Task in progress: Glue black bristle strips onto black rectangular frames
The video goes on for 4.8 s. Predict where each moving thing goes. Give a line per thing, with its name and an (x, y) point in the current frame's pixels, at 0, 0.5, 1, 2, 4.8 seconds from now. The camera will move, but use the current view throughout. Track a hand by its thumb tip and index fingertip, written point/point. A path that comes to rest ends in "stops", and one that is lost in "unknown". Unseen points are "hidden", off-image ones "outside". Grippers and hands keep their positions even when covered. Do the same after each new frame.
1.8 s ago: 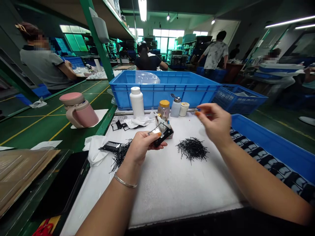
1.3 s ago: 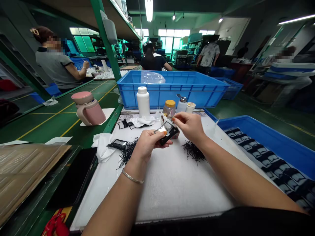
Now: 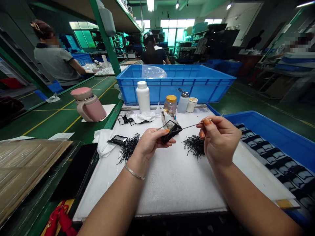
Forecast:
black rectangular frame: (171, 130) (171, 130) (165, 125) (172, 131) hidden
thin black bristle strip: (189, 127) (192, 125) (187, 113) (173, 124) hidden
left hand: (170, 130)/(172, 135) (171, 131)/(172, 136) (159, 118)/(166, 129) (164, 120)/(173, 134) (115, 106)/(115, 106)
right hand: (205, 120)/(202, 121) (212, 118)/(209, 120) (199, 103)/(198, 105) (176, 121)/(176, 125) (250, 133)/(243, 134)

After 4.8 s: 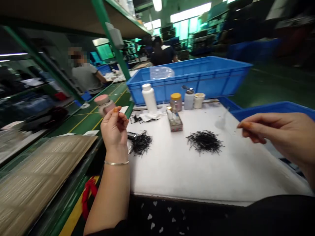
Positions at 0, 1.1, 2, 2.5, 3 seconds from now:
black rectangular frame: (131, 136) (130, 137) (176, 127) (180, 131) (177, 131)
left hand: (119, 108)/(119, 108) (125, 138)/(126, 139) (181, 132)/(181, 130) (177, 133)/(177, 137) (179, 131)/(179, 130)
right hand: (243, 126)/(238, 127) (171, 133)/(170, 136) (184, 123)/(182, 128) (182, 125)/(179, 129) (173, 131)/(171, 133)

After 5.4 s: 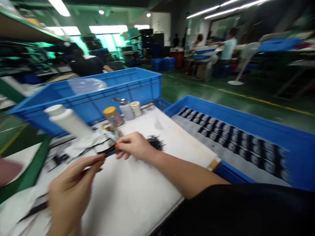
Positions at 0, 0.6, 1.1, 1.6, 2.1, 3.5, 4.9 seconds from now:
black rectangular frame: (108, 148) (100, 155) (99, 157) (99, 158) (99, 157) (100, 155) (100, 159)
left hand: (98, 164)/(97, 158) (104, 160)/(106, 159) (103, 161)/(106, 162) (103, 160)/(106, 162) (98, 159)/(87, 148) (76, 160)/(68, 150) (71, 166)/(76, 160)
right hand: (115, 147)/(114, 151) (109, 158)/(105, 162) (110, 159)/(103, 163) (104, 161)/(107, 164) (103, 158)/(109, 162) (106, 155)/(112, 158) (104, 156)/(110, 161)

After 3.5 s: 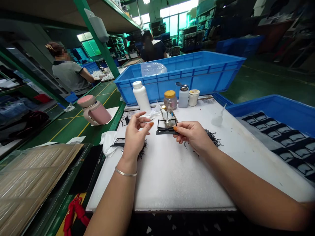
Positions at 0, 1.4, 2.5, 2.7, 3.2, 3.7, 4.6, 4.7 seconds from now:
left hand: (153, 123)/(146, 114) (146, 126)/(148, 123) (160, 132)/(164, 133) (160, 133)/(163, 134) (161, 133)/(164, 135) (161, 133)/(164, 135) (160, 135)/(163, 138) (159, 136)/(163, 138)
right hand: (172, 128)/(174, 133) (170, 129)/(171, 134) (171, 128)/(169, 129) (171, 128)/(170, 129) (170, 130)/(170, 130) (168, 130)/(169, 131) stops

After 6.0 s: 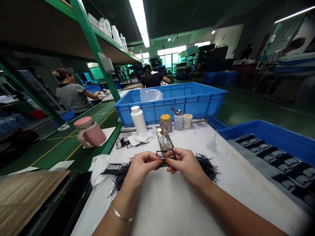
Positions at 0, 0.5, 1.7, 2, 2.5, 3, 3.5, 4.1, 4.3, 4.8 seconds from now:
black rectangular frame: (166, 158) (165, 156) (166, 157) (166, 157) (164, 156) (166, 157) (162, 154) stops
left hand: (162, 161)/(159, 161) (161, 159)/(159, 160) (162, 159)/(160, 155) (162, 160)/(160, 157) (160, 158)/(158, 156) (162, 159)/(160, 157) (159, 156)/(156, 153) stops

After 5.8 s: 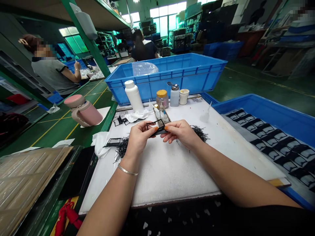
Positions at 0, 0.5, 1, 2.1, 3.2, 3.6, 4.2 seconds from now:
black rectangular frame: (156, 127) (158, 128) (157, 128) (160, 134) (159, 125) (151, 125) (148, 123)
left hand: (158, 127)/(155, 124) (158, 128)/(157, 122) (148, 118)/(153, 117) (162, 128)/(165, 130) (159, 124)/(161, 130) (152, 123)/(152, 125) (148, 121)/(150, 122)
right hand: (162, 127)/(161, 131) (166, 126)/(161, 127) (165, 129)/(161, 126) (165, 125)/(167, 129) (158, 135)/(160, 138) (211, 94)/(219, 86) (196, 114)/(198, 111)

